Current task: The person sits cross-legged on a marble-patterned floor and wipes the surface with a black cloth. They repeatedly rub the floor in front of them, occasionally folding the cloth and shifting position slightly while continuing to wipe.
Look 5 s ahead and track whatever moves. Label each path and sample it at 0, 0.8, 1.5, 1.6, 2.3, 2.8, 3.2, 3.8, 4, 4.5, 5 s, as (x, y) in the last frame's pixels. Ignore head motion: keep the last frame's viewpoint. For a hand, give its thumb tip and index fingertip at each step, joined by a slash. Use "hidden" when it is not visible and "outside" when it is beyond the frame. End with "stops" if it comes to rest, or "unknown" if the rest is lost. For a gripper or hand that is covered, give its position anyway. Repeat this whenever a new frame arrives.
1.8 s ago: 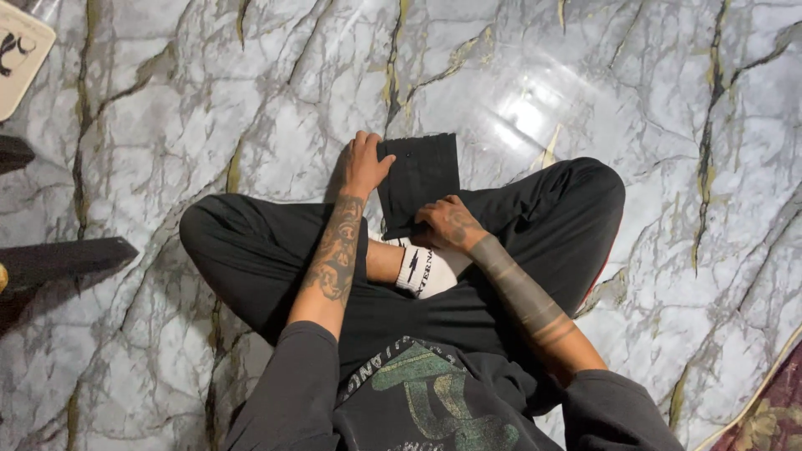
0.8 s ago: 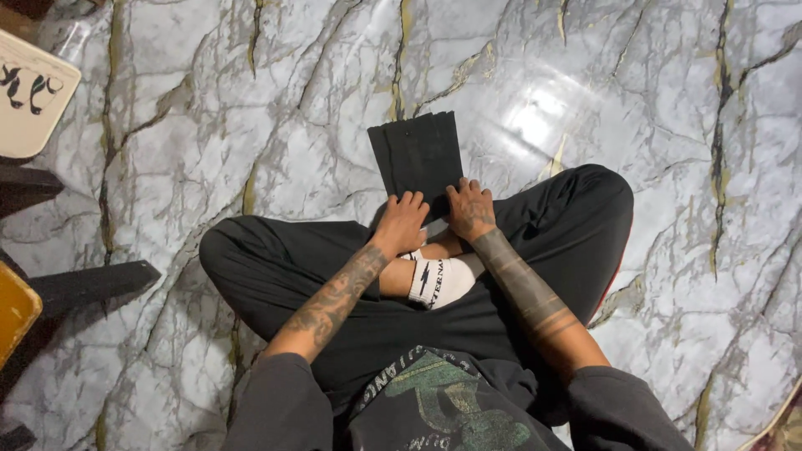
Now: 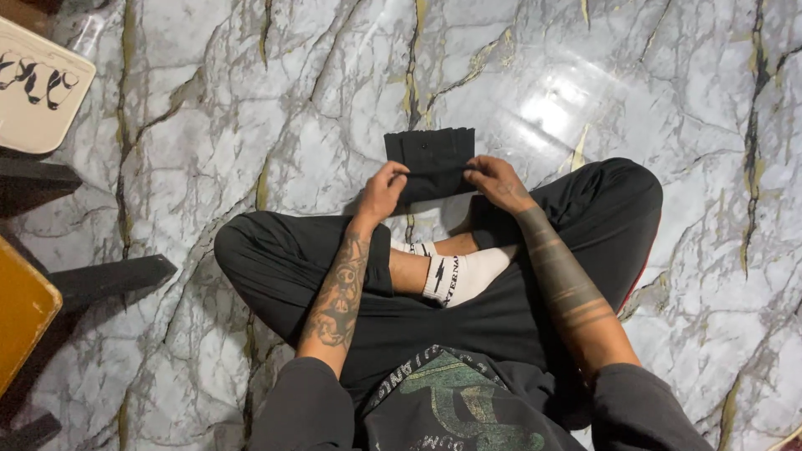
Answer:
black cloth: (431, 167) (426, 161) (427, 160) (427, 160) (425, 199) (350, 165) (350, 153) outside outside (662, 41) (470, 166)
left hand: (402, 179)/(408, 170) (396, 163)/(384, 136) (390, 169)/(387, 143) (391, 171)/(387, 146) (371, 109)/(358, 84) (319, 83)/(313, 75) (307, 73)/(306, 69) (353, 76)/(347, 57) (352, 73)/(347, 53) (350, 73)/(350, 59) (353, 96)/(346, 71)
right hand: (465, 174)/(464, 172) (456, 138)/(460, 134) (405, 170)/(401, 138) (405, 168)/(403, 134) (405, 230)/(398, 189) (335, 203)/(312, 186) (322, 173)/(325, 130) outside outside (651, 23)/outside (451, 206)/(456, 142)

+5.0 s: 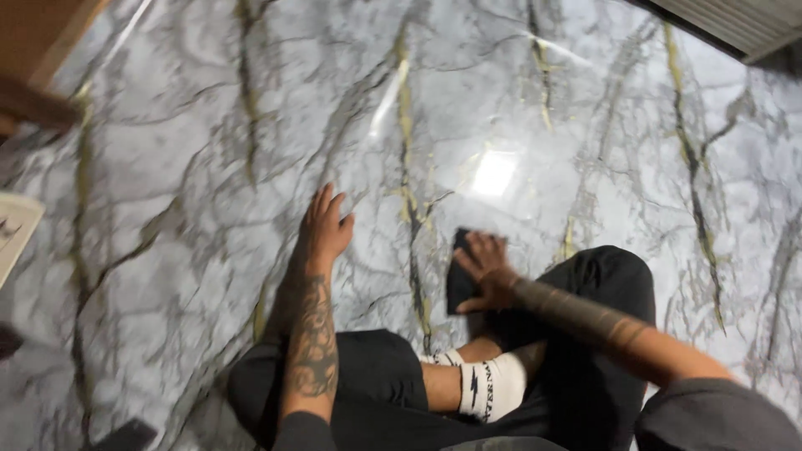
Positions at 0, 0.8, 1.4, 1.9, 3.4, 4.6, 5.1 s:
black cloth: (474, 272) (365, 165) (529, 73) (579, 216) (412, 103) (479, 264) (367, 236)
left hand: (350, 216)/(342, 194) (333, 202)/(320, 188) (334, 195)/(321, 179) (336, 203)/(321, 179) (332, 189)/(320, 172) (339, 203)/(327, 187) (320, 199)/(307, 185)
right hand: (460, 313)/(457, 249) (336, 164)/(354, 122) (512, 53)/(540, 30) (560, 212)/(594, 178) (398, 96)/(390, 71) (464, 266)/(470, 224) (344, 243)/(326, 219)

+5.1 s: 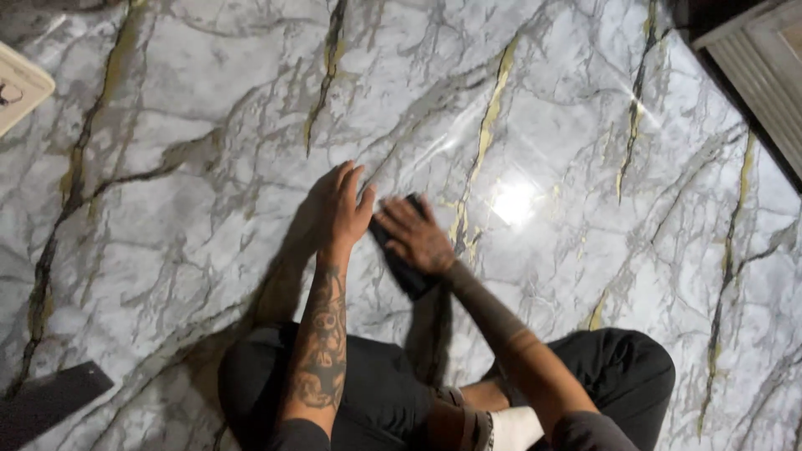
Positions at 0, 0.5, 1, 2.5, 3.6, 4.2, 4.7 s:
black cloth: (410, 247) (426, 239) (405, 278) (499, 123) (578, 282) (392, 296) (471, 114)
left hand: (372, 190)/(362, 169) (380, 180)/(368, 162) (373, 183)/(369, 166) (406, 192)/(398, 169) (403, 193)/(398, 171) (343, 213)/(344, 194) (382, 184)/(362, 156)
right hand: (382, 245)/(375, 215) (400, 250)/(401, 215) (380, 296)/(373, 263) (470, 121)/(484, 91) (544, 286)/(576, 258) (369, 318)/(354, 293) (450, 108)/(462, 78)

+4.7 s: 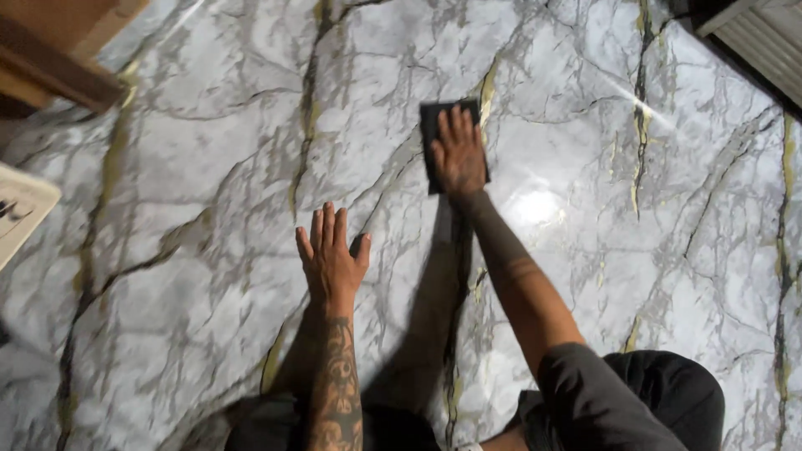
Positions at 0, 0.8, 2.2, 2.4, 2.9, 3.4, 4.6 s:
black cloth: (455, 145) (671, 210) (408, 266) (383, 332) (479, 114) (623, 148) (502, 303)
left hand: (368, 236)/(343, 211) (380, 223)/(358, 197) (359, 210)/(347, 192) (355, 218)/(351, 199) (372, 227)/(358, 200) (372, 215)/(355, 193) (398, 315)/(373, 293)
right hand: (432, 143)/(439, 112) (655, 204)/(678, 184) (378, 272)/(372, 241) (349, 361)/(336, 329) (454, 106)/(463, 75) (608, 134)/(621, 113) (473, 325)/(458, 299)

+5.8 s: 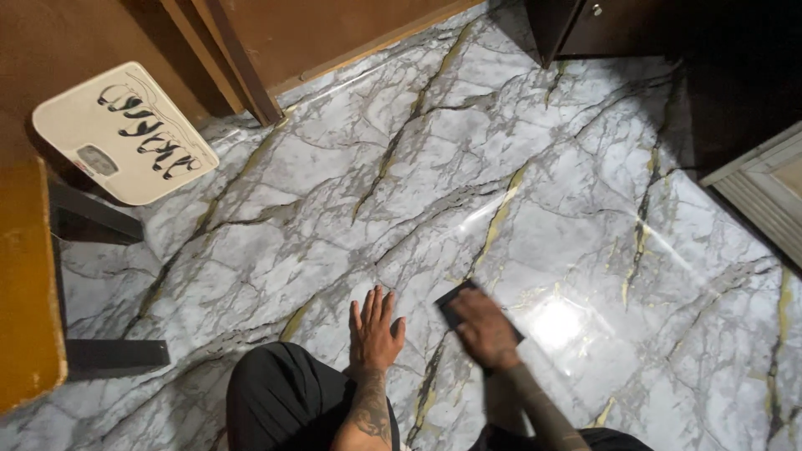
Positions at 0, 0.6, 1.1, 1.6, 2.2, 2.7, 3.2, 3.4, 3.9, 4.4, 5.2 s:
black cloth: (480, 323) (495, 311) (490, 315) (466, 324) (447, 335) (493, 311) (563, 300) (480, 313) (566, 301) (499, 297) (481, 348)
right hand: (461, 326)/(453, 301) (467, 318)/(467, 289) (470, 321)/(461, 294) (439, 340)/(431, 315) (422, 356)/(411, 332) (467, 315)/(462, 297) (546, 291)/(553, 272) (458, 320)/(450, 298) (548, 295)/(553, 275) (486, 300)/(481, 277) (468, 347)/(463, 328)

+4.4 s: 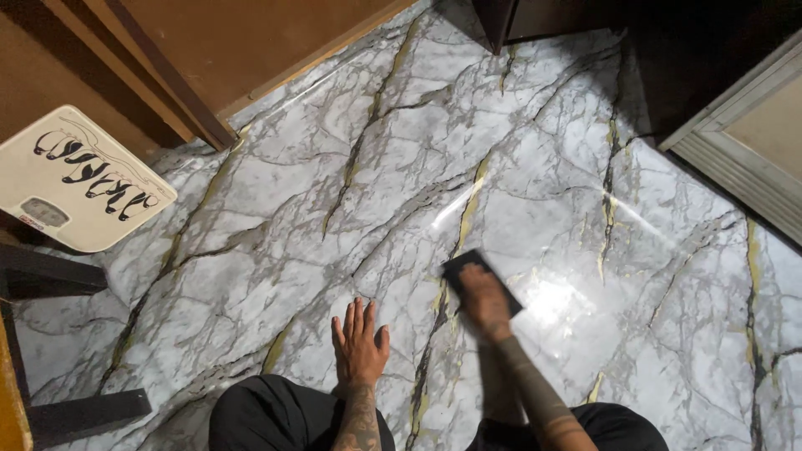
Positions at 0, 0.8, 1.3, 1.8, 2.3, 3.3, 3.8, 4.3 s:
black cloth: (481, 288) (471, 341) (476, 361) (481, 379) (475, 383) (479, 316) (468, 317) (470, 313)
left hand: (387, 327)/(374, 301) (388, 333)/(375, 310) (399, 386)/(392, 353) (414, 429)/(387, 419) outside (394, 324)/(378, 301) stops
right hand: (469, 294)/(461, 271) (458, 343)/(450, 325) (457, 378)/(460, 341) (458, 378)/(462, 347) (478, 397)/(476, 367) (446, 306)/(462, 279) (442, 308)/(444, 280) (444, 309)/(443, 284)

